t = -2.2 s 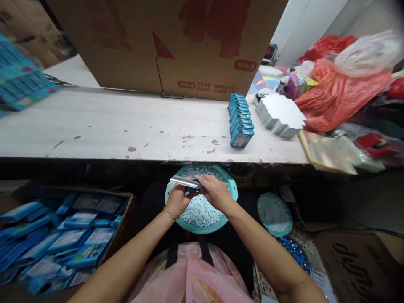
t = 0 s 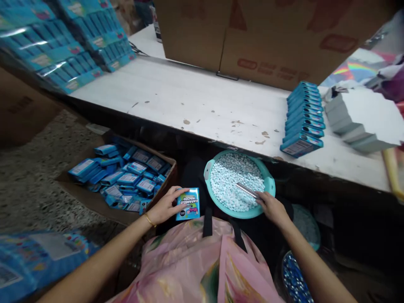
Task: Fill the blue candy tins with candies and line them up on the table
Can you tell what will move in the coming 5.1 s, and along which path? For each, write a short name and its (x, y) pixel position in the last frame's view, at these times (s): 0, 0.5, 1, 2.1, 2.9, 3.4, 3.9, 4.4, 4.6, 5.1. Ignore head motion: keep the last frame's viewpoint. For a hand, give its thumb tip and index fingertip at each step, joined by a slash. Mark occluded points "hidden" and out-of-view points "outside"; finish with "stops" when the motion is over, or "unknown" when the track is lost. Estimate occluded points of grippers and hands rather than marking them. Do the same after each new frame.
narrow metal scoop: (249, 191) (237, 186) (255, 177) (240, 185) (247, 175) (237, 184) (247, 176) (247, 177) (256, 184) (242, 183)
blue candy tin: (188, 204) (193, 198) (228, 175) (217, 168) (228, 174) (217, 167) (226, 173) (227, 175) (223, 172) (214, 168)
left hand: (184, 205)/(190, 191) (187, 205)/(199, 192) (227, 182)/(228, 172) (219, 175)/(216, 166) (227, 180)/(230, 170) (218, 174)/(217, 165) (225, 179)/(228, 169) (227, 181)/(230, 171) (223, 177)/(224, 167) (216, 174)/(214, 165)
right hand: (259, 199)/(255, 192) (237, 189)/(234, 183) (265, 187)/(260, 179) (241, 189)/(238, 184) (260, 181)/(258, 179) (238, 189)/(235, 184) (260, 186)/(255, 179) (261, 183)/(259, 180) (266, 190)/(263, 186) (246, 189)/(243, 183)

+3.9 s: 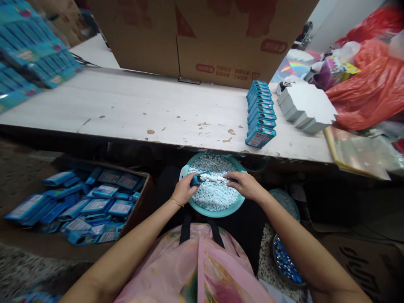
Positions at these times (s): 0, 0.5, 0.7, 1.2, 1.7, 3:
narrow metal scoop: (216, 178) (214, 179) (228, 182) (217, 185) (212, 180) (252, 130)
blue candy tin: (199, 178) (200, 180) (195, 178) (185, 176) (199, 181) (255, 139)
left hand: (197, 185)/(199, 174) (199, 186)/(201, 175) (194, 184)/(194, 173) (186, 182)/(184, 173) (198, 188)/(200, 176) (193, 174)/(193, 163)
right hand: (228, 184)/(224, 178) (226, 182)/(225, 179) (237, 186)/(234, 183) (221, 189)/(218, 184) (224, 183)/(221, 179) (264, 138)/(262, 132)

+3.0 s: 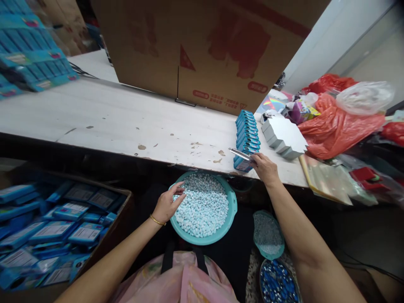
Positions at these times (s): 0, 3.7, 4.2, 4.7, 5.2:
narrow metal scoop: (242, 155) hidden (211, 214) (203, 207) (212, 197)
blue candy tin: (244, 163) hidden (251, 157) stops
blue candy tin: hidden (70, 227) (128, 229) (161, 212) (186, 197)
left hand: (184, 195)/(184, 183) (56, 234)/(57, 224) (125, 240)/(124, 222) (161, 217)/(158, 204) (185, 204)/(185, 192)

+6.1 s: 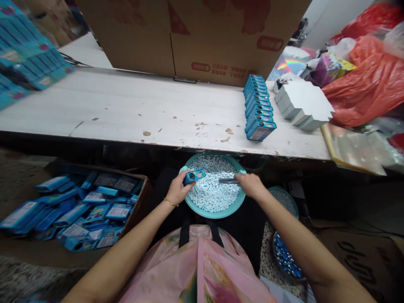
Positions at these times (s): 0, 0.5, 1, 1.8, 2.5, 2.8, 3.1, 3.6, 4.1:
narrow metal scoop: (228, 181) (214, 181) (213, 177) (214, 187) (211, 180) (214, 180) (217, 186) (217, 181) (211, 183)
blue candy tin: (195, 176) (184, 175) (198, 179) (183, 177) (199, 181) (199, 181) (192, 180) (185, 178) (199, 183)
left hand: (194, 182)/(193, 172) (186, 181)/(182, 172) (200, 185)/(200, 173) (185, 182)/(181, 174) (200, 188)/(201, 176) (199, 187)/(199, 176) (190, 186)/(188, 176) (186, 184)/(183, 175) (199, 190)/(201, 179)
right hand: (235, 184)/(233, 180) (221, 188)/(219, 182) (223, 181)/(220, 176) (215, 190)/(212, 186) (223, 184)/(221, 181) (227, 183)/(227, 181) (225, 189)/(222, 186) (224, 188)/(221, 181) (222, 186)/(221, 184)

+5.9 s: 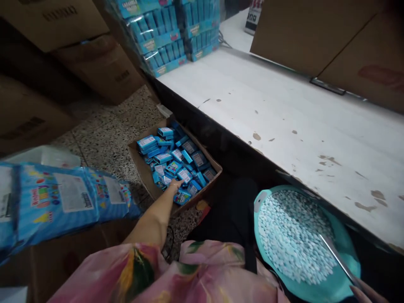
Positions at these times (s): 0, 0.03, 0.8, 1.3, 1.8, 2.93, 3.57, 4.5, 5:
narrow metal scoop: hidden hidden hidden (307, 244) hidden (353, 266) (298, 236) (343, 262) (323, 251)
blue candy tin: (184, 175) (184, 175) (186, 169) (235, 225) (246, 217) (296, 228) (288, 214) (294, 226) (284, 212)

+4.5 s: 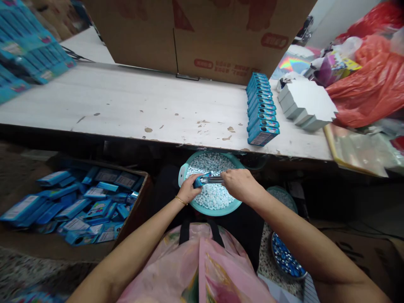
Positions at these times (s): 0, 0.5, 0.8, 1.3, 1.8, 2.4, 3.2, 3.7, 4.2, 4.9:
narrow metal scoop: (214, 179) (216, 182) (217, 183) (214, 179) (226, 183) (217, 181) (227, 182) (220, 182) (213, 181) (229, 186)
blue candy tin: (201, 180) (190, 176) (187, 174) (199, 179) (194, 178) (189, 175) (194, 181) (187, 177) (197, 180) (190, 179)
left hand: (200, 188)/(204, 175) (190, 182)/(189, 171) (190, 180)/(187, 170) (198, 186)/(203, 174) (192, 184)/(194, 172) (191, 182)/(190, 171) (194, 187)/(194, 175) (188, 184)/(186, 173) (195, 188)/(200, 174) (184, 188)/(192, 175)

